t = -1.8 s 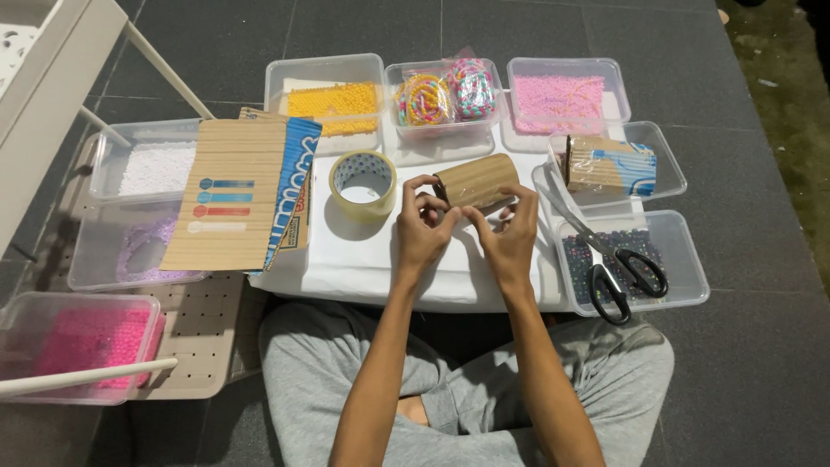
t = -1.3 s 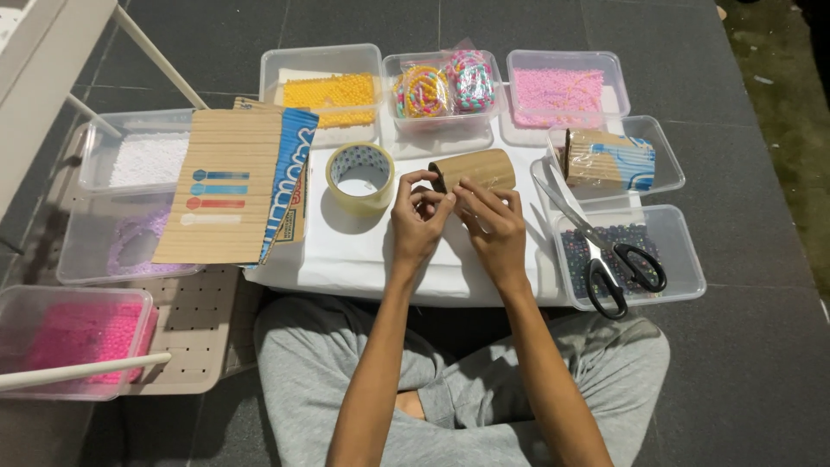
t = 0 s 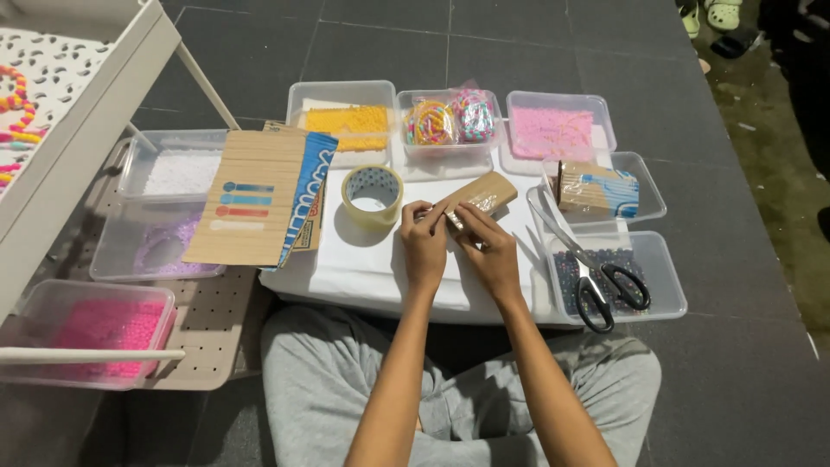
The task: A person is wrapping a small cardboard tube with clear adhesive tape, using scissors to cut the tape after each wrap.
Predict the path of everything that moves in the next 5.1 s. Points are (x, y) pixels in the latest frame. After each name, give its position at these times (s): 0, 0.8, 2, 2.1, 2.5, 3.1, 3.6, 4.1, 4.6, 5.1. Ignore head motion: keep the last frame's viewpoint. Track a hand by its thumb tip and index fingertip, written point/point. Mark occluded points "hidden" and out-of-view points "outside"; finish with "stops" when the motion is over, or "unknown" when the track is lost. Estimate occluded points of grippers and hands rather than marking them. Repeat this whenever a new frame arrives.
left hand: (444, 217)/(448, 198) (443, 215)/(447, 189) (458, 220)/(457, 211) (453, 224)/(458, 213) (455, 225)/(455, 217) (461, 231)/(461, 222) (478, 239)/(475, 210) (465, 236)/(477, 213) (456, 230)/(475, 210) (460, 226)/(459, 197)
right hand: (452, 236)/(455, 209) (462, 234)/(456, 212) (467, 233)/(460, 207) (468, 231)/(460, 206) (472, 230)/(465, 219) (475, 227)/(465, 219) (467, 229)/(462, 223) (470, 227)/(466, 230) (469, 227)/(467, 232) (477, 215)/(485, 201)

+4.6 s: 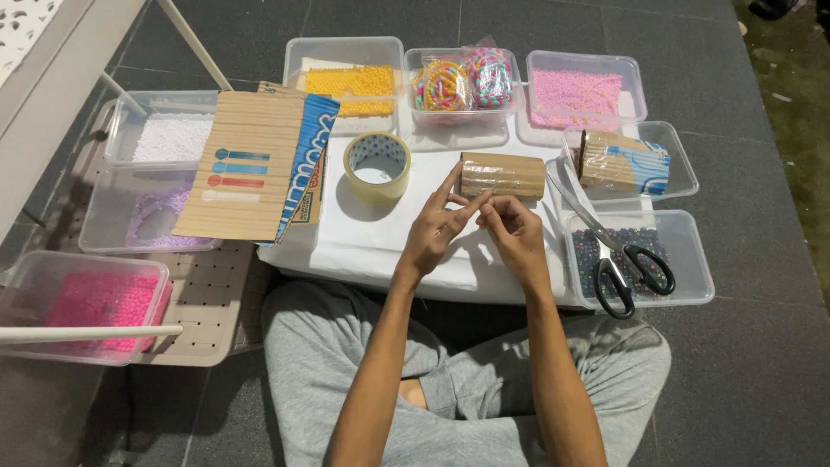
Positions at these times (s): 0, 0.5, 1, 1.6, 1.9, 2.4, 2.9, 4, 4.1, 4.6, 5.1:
roll of clear tape: (377, 165) (377, 165) (377, 165) (377, 165) (377, 165) (377, 165) (377, 165) (393, 160) (411, 163) (427, 179) (428, 182)
left hand: (469, 210)/(489, 188) (473, 205)/(473, 173) (486, 198)/(484, 189) (486, 175)/(469, 153) (485, 184)/(465, 160) (474, 199)/(464, 158) (465, 179)/(463, 180) (422, 178)/(408, 170) (422, 178)/(410, 172) (438, 179)/(433, 164) (436, 165)/(420, 175)
right hand: (482, 207)/(480, 212) (492, 194)/(501, 178) (481, 197)/(493, 202) (494, 200)/(488, 191) (491, 206)/(483, 178) (488, 210)/(474, 188) (481, 211)/(480, 175) (473, 210)/(471, 201) (453, 214)/(454, 192) (431, 222)/(435, 219) (438, 234)/(437, 199)

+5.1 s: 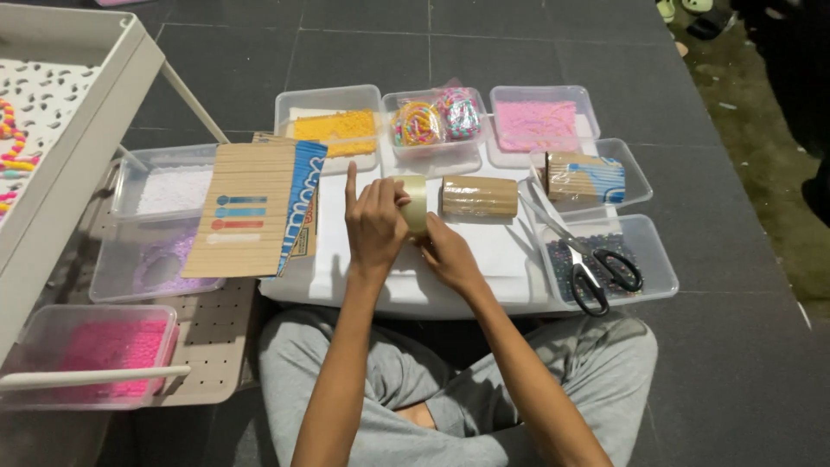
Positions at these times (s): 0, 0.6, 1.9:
left hand: (412, 189)/(398, 199) (413, 196)/(403, 178) (414, 191)/(414, 187)
right hand: (421, 252)/(416, 221) (411, 233)/(416, 221) (422, 234)/(421, 230)

